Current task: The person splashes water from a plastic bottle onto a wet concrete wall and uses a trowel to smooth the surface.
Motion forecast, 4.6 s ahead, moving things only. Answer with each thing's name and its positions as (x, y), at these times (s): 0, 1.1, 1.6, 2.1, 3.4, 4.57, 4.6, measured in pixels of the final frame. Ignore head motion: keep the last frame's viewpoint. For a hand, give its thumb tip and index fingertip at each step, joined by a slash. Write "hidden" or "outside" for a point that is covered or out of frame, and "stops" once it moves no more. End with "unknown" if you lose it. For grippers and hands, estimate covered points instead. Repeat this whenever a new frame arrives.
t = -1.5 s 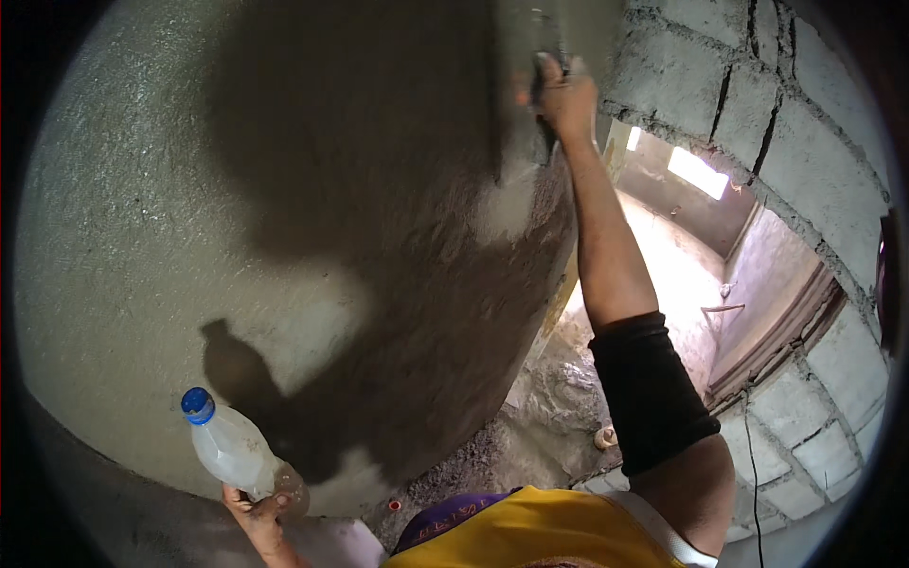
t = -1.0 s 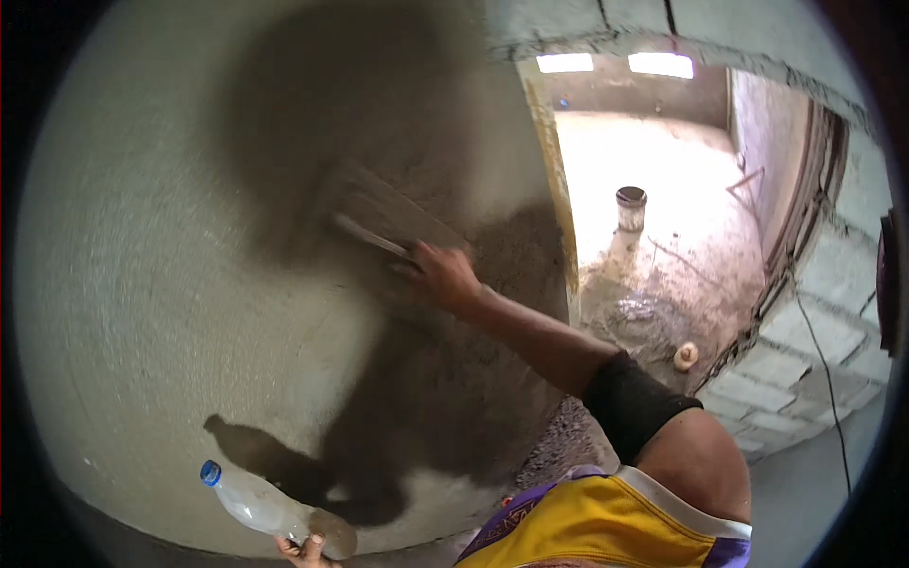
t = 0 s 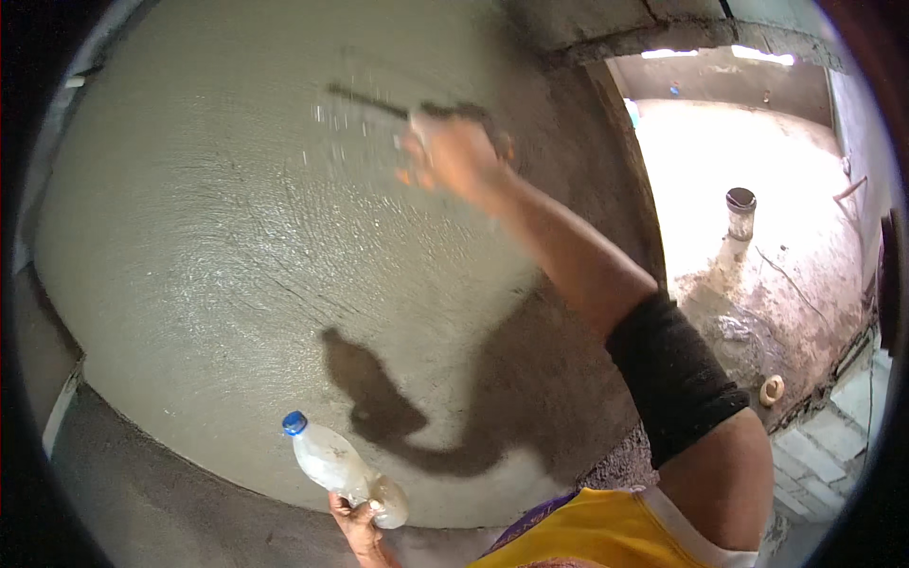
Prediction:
clear plastic bottle with blue cap: (342, 470) (347, 488) (355, 489) (351, 477) (327, 548) (278, 508) (279, 508)
steel trowel with orange handle: (412, 121) (494, 106) (464, 114) (353, 305) (429, 230) (349, 366) (364, 380)
left hand: (375, 503)/(343, 475) (380, 515)/(355, 492) (387, 513)/(361, 493) (387, 505)/(358, 485) (359, 555)/(334, 545) (313, 527)/(282, 521) (316, 523)/(282, 516)
right hand: (409, 140)/(419, 137) (495, 121)/(508, 116) (460, 93)/(473, 92) (392, 337)/(381, 314) (444, 249)/(444, 229) (372, 384)/(346, 364) (391, 397)/(361, 380)

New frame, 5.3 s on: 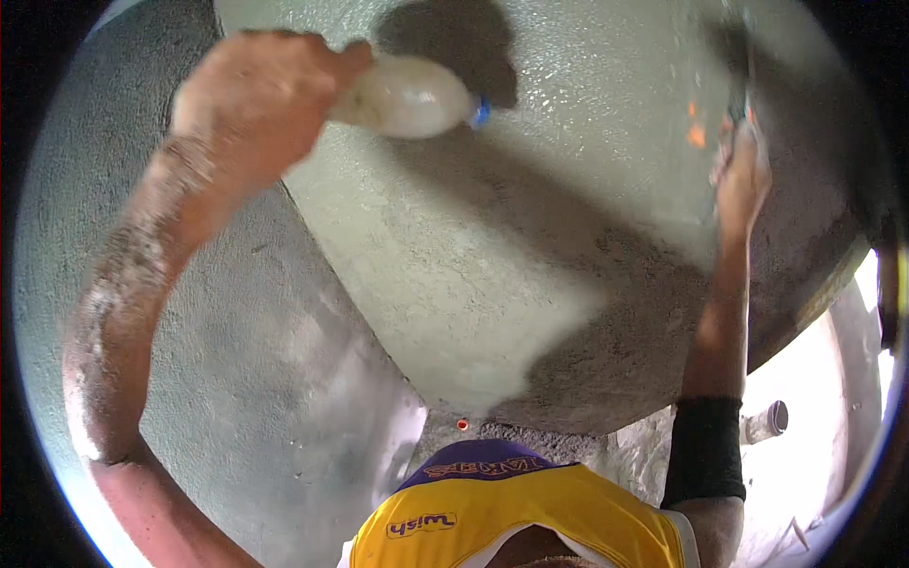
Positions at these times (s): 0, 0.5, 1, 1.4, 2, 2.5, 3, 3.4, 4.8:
clear plastic bottle with blue cap: (398, 97) (312, 261) (274, 376) (326, 345) (317, 330) (302, 326) (268, 333) (310, 299) (261, 262)
steel trowel with orange handle: (714, 121) (462, 185) (597, 113) (538, 244) (528, 10) (565, 212) (809, 64) outside hidden
left hand: (313, 97)/(350, 49) (293, 302)/(276, 266) (298, 392)/(282, 379) (346, 367)/(329, 346) (339, 351)/(326, 332) (317, 364)/(308, 341) (290, 370)/(279, 346) (328, 321)/(318, 293) (305, 347)/(292, 327)
right hand: (738, 132)/(733, 121) (456, 219)/(458, 179) (599, 129)/(616, 98) (551, 275)/(551, 250) outside (549, 256)/(558, 233) unknown

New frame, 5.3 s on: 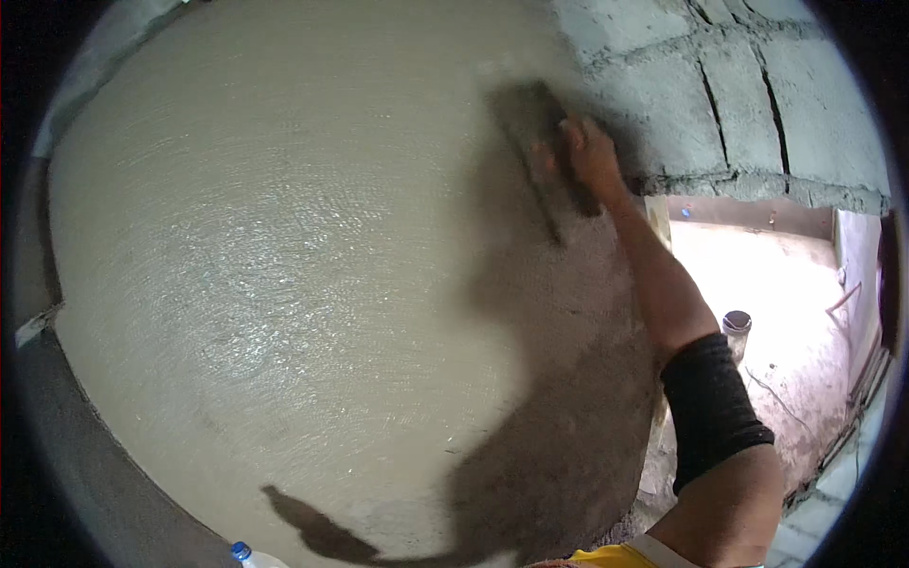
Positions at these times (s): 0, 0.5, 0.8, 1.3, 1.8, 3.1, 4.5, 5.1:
clear plastic bottle with blue cap: (257, 558) outside outside outside outside outside (326, 566) (346, 562)
steel trowel with orange handle: (547, 153) (382, 91) (500, 53) (301, 71) (159, 169) (269, 359) (561, 252) (506, 357)
left hand: outside outside outside outside outside outside outside/(336, 561) outside/(347, 554)
right hand: (568, 127)/(569, 116) (402, 85)/(405, 72) (501, 29)/(506, 21) (292, 25)/(301, 29) (121, 149)/(145, 121) (274, 391)/(277, 360) (572, 253)/(569, 247) (520, 376)/(525, 368)

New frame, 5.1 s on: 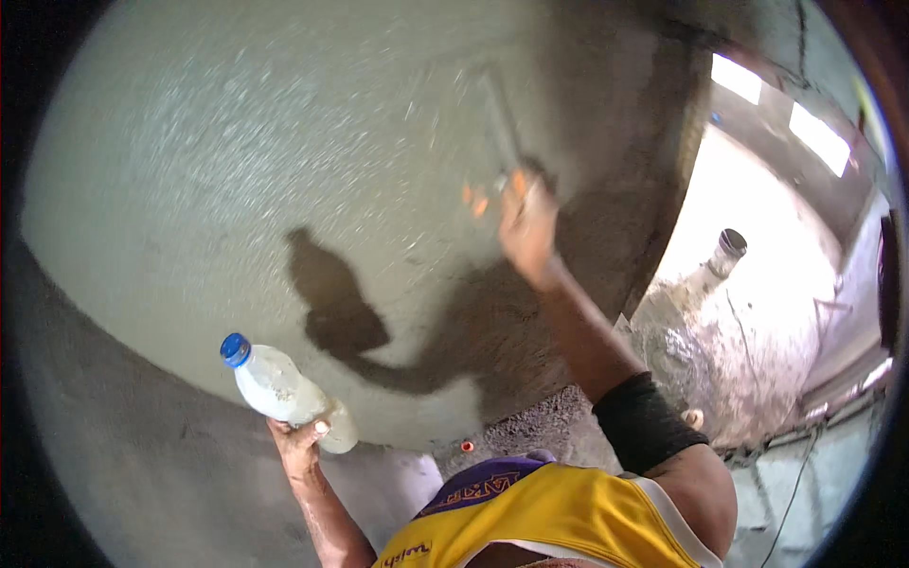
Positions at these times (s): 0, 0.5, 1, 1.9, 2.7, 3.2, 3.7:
clear plastic bottle with blue cap: (288, 395) (278, 426) (290, 471) (315, 496) hidden hidden (344, 483)
steel trowel with orange handle: (490, 163) (362, 279) (398, 136) (454, 407) (477, 408) (487, 414) (554, 417)
left hand: (321, 419)/(292, 384) (308, 446)/(286, 425) (317, 476)/(300, 470) (321, 488)/(297, 493) unknown
right hand: (503, 188)/(511, 180) (379, 315)/(364, 279) (402, 136)/(420, 113) (463, 399)/(454, 396) (482, 402)/(475, 400) (501, 408)/(492, 401) (556, 413)/(553, 400)

